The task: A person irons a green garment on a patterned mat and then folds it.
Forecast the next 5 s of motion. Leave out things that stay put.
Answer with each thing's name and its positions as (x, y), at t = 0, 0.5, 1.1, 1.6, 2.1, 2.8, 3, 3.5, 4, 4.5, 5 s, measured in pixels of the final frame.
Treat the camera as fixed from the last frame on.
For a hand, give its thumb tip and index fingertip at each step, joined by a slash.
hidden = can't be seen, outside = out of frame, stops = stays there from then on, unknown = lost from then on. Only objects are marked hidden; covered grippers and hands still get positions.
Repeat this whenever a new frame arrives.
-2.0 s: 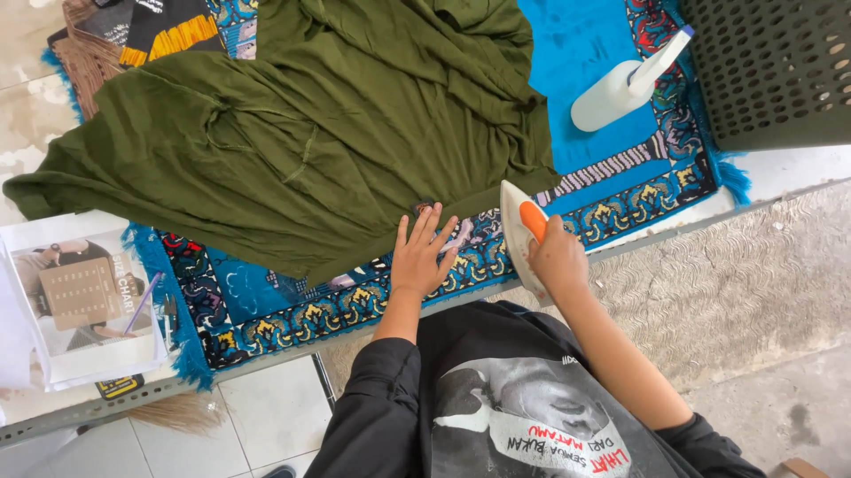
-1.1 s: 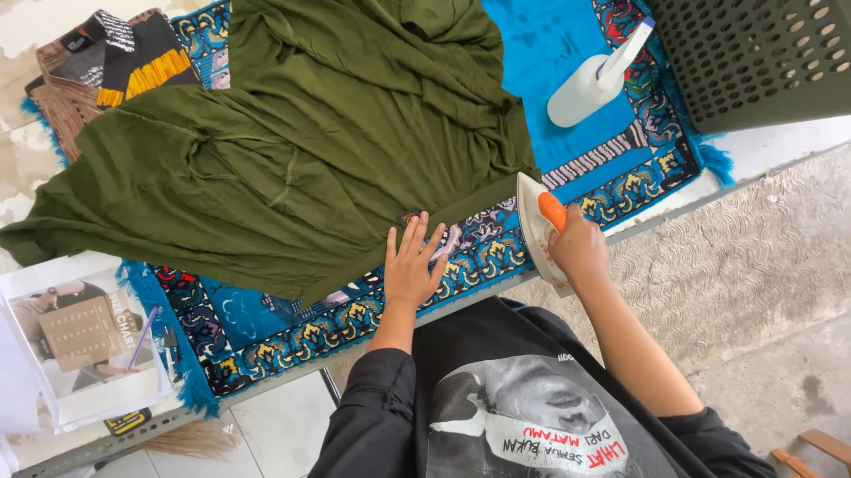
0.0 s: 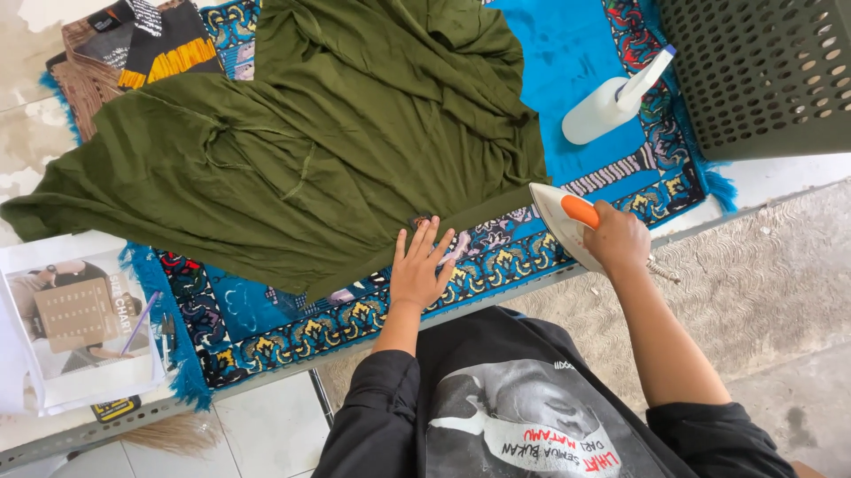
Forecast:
white iron with orange handle: (572, 222) (565, 228) (508, 228) (484, 238) (426, 255) (396, 271) (374, 277) (369, 278) (365, 282) (368, 287) (405, 268)
left hand: (453, 258)/(455, 230) (453, 259)/(454, 229) (435, 265)/(426, 233) (341, 285)/(321, 263) (308, 298)/(307, 306) (298, 300)/(295, 316) (287, 306)/(290, 319) (270, 330)/(272, 324) (268, 338)/(269, 324) (267, 338)/(269, 325) (305, 303)/(265, 327)
right hand: (583, 231)/(595, 220) (580, 235)/(586, 223) (528, 226)/(526, 215) (501, 236)/(497, 226) (437, 257)/(429, 247) (411, 272)/(401, 261) (387, 277)/(377, 269) (383, 278)/(373, 269) (377, 279)/(371, 273) (380, 283)/(374, 278) (416, 266)/(413, 260)

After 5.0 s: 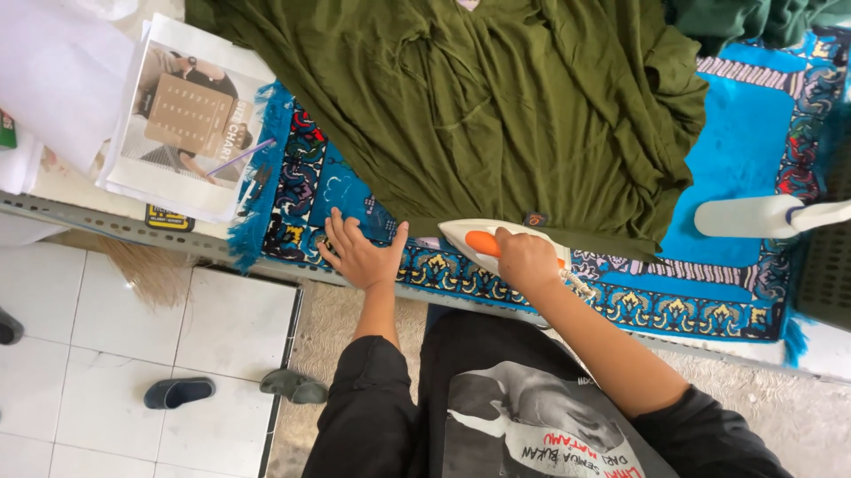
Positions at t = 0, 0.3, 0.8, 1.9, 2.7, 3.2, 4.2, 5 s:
white iron with orange handle: (496, 246) (544, 258) (608, 277) (710, 323) (761, 322) (785, 327) stops
olive green garment: (495, 114) (495, 114) (495, 114) (495, 114) (495, 114) (495, 114) (510, 106) (501, 110)
left hand: (400, 223)/(359, 223) (399, 225)/(360, 223) (395, 225)/(361, 223) (390, 223)/(363, 218) (470, 240)/(468, 237) (462, 245)/(473, 238) (445, 246)/(452, 240) (408, 243)/(416, 236)
right hand: (507, 250)/(506, 243) (555, 265)/(557, 255) (625, 290)/(629, 281) (728, 326)/(734, 323) (721, 315)/(758, 353) (720, 338)/(773, 372) (786, 349)/(825, 378) (620, 270)/(614, 257)

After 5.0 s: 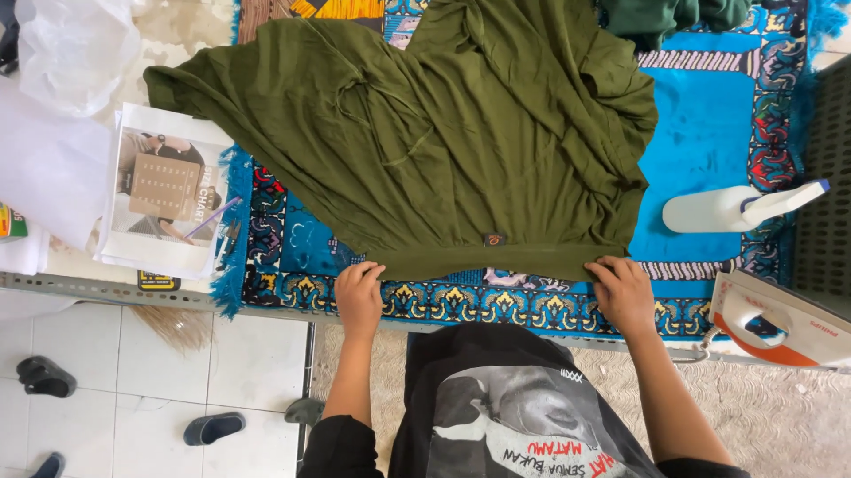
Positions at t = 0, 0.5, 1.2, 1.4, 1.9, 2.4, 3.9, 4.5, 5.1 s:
olive green garment: (449, 135) (454, 132) (453, 129) (453, 129) (453, 129) (457, 135) (401, 219) (405, 210) (400, 216)
left hand: (376, 274)/(383, 267) (377, 267)/(353, 258) (484, 284)/(488, 251) (456, 273)/(465, 246) (390, 274)/(392, 260) (376, 265)/(377, 256) (365, 288)/(359, 290) (414, 288)/(427, 274) (411, 301)/(402, 301)
right hand: (596, 276)/(587, 264) (590, 259)/(601, 244) (522, 243)/(519, 209) (537, 258)/(528, 246) (589, 264)/(583, 246) (621, 252)/(614, 232) (512, 274)/(518, 263) (435, 309)/(442, 288) (479, 299)/(504, 260)

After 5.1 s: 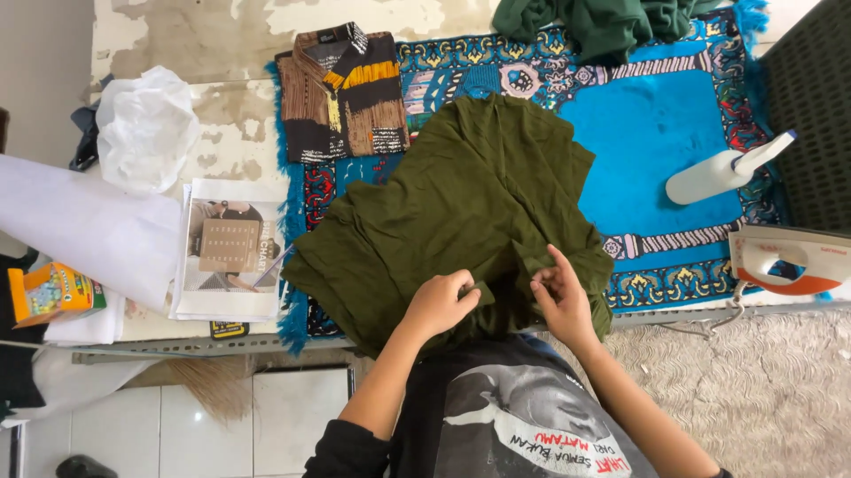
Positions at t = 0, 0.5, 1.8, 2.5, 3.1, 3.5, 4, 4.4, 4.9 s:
left hand: (480, 296)/(469, 299) (488, 319)/(490, 289) (521, 315)/(510, 293) (516, 303)/(501, 291) (508, 310)/(502, 297) (517, 310)/(505, 309) (509, 308)/(502, 307) stops
right hand: (536, 287)/(552, 248) (532, 291)/(536, 276) (524, 298)/(528, 289) (511, 316)/(514, 273) (525, 305)/(522, 281) (523, 309)/(521, 290) (515, 312)/(515, 302) (518, 306)/(515, 300) (522, 304)/(519, 303)

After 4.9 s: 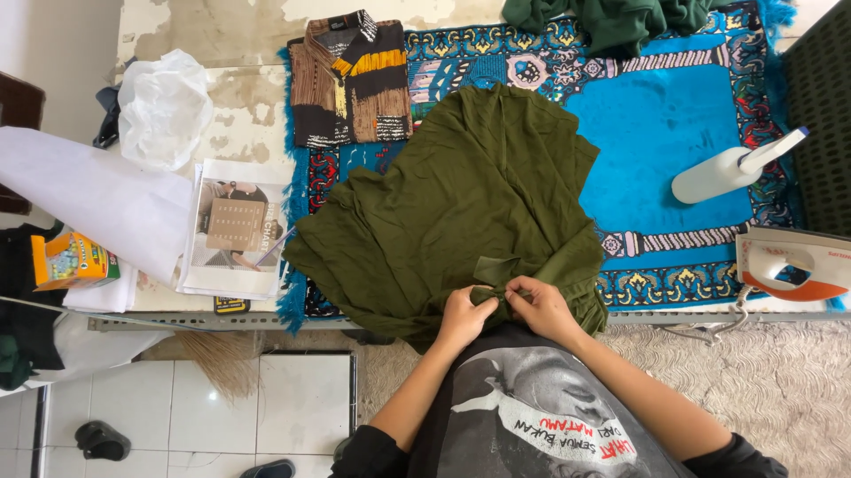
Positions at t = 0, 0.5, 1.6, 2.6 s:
left hand: (494, 302)/(494, 297) (501, 301)/(500, 293) (499, 298)/(499, 296) (494, 307)/(476, 268)
right hand: (510, 297)/(506, 295) (510, 295)/(507, 295) (520, 276)/(512, 260) (507, 281)/(505, 279)

